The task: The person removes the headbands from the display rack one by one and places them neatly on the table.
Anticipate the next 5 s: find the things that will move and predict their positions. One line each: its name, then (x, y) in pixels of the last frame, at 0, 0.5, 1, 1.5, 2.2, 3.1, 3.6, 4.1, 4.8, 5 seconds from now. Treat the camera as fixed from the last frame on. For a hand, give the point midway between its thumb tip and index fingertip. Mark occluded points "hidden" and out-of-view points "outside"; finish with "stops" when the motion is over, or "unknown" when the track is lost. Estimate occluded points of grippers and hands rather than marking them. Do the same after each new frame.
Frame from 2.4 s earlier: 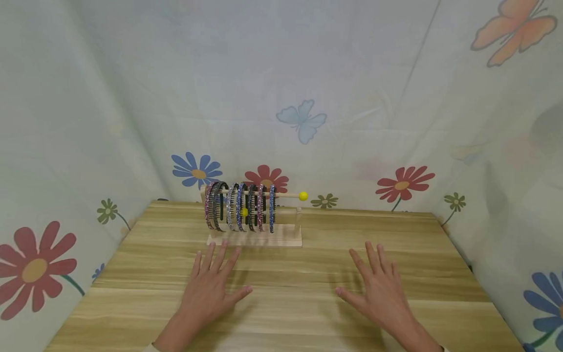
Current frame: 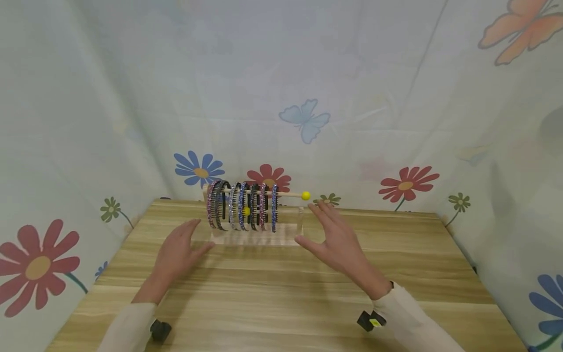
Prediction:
blue rhinestone headband: (274, 207) (274, 207) (274, 207) (274, 207) (274, 207) (281, 202) (287, 197) (291, 192) (300, 184) (304, 182)
right hand: (297, 220) (281, 214) (274, 213) (271, 212) (267, 216) (276, 213) (281, 207) (284, 202) (294, 195) (298, 193)

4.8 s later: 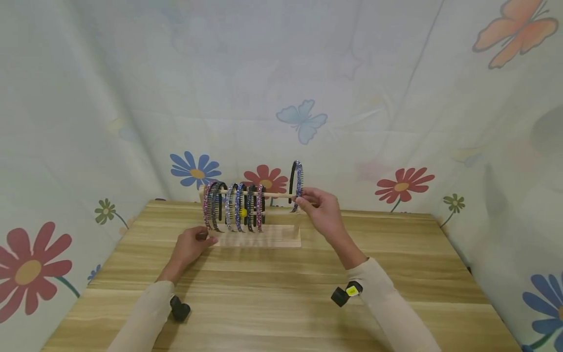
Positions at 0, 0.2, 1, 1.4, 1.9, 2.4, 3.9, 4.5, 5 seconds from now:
blue rhinestone headband: (297, 185) (301, 183) (327, 183) (346, 188) (367, 192) (391, 202) (427, 229) (428, 237) (426, 240)
right hand: (291, 196) (295, 194) (316, 190) (332, 190) (348, 193) (366, 197) (398, 219) (398, 228) (397, 231)

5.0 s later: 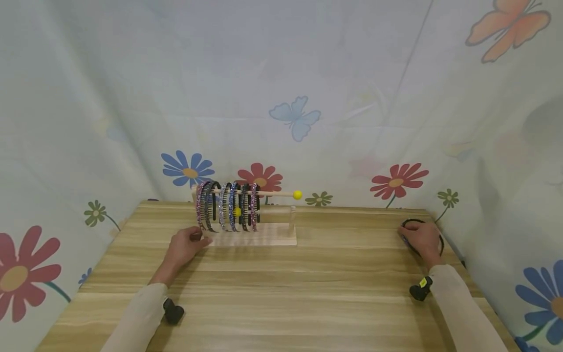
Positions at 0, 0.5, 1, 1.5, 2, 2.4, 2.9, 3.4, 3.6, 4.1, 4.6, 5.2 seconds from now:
right hand: (393, 227) (394, 226) (395, 220) (383, 209) (361, 203) (339, 203) (311, 207) (285, 210) (274, 211) (257, 213) (250, 214) (247, 216)

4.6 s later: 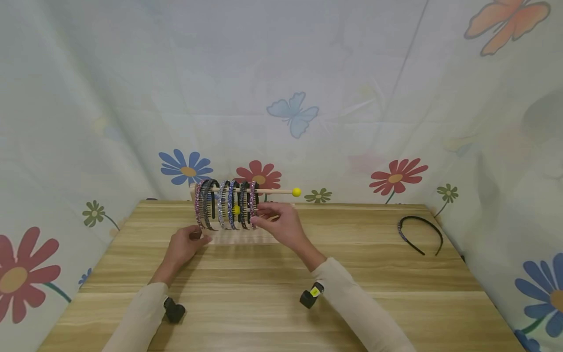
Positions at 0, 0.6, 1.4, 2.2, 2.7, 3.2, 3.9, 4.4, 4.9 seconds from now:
pink rhinestone headband: (253, 204) (254, 204) (259, 200) (269, 191) (276, 186) (284, 180) (300, 176) (319, 176) (333, 183)
right hand: (249, 212) (246, 214) (254, 209) (266, 202) (272, 197) (280, 191) (295, 187) (308, 187) (319, 187)

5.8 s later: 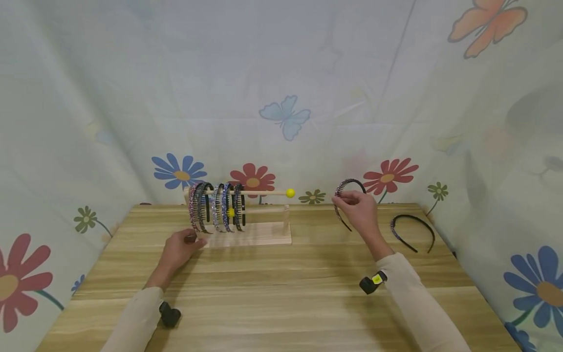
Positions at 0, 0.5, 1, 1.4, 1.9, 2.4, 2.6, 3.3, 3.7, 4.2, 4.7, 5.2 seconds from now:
pink rhinestone headband: (349, 200) (360, 213) (366, 221) (368, 225) (368, 226) (369, 228) stops
right hand: (328, 197) (336, 206) (341, 213) (341, 215) (342, 218) (343, 218) (343, 218) (343, 220) (344, 215) (336, 200) (315, 197) (286, 201)

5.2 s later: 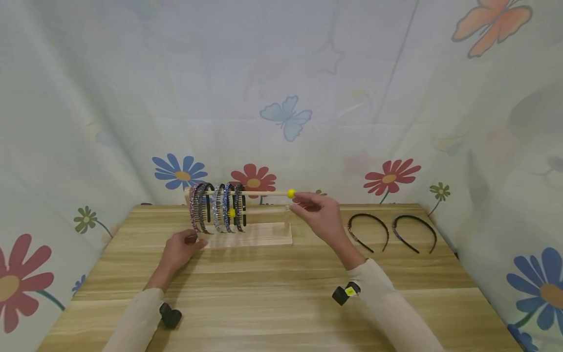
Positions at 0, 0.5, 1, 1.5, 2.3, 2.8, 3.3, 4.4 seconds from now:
black rhinestone headband: (239, 207) (239, 207) (239, 207) (239, 207) (239, 206) (243, 204) (251, 198) (267, 185)
right hand: (287, 201) (260, 208) (243, 212) (236, 212) (234, 214) (238, 213) (247, 207) (262, 194)

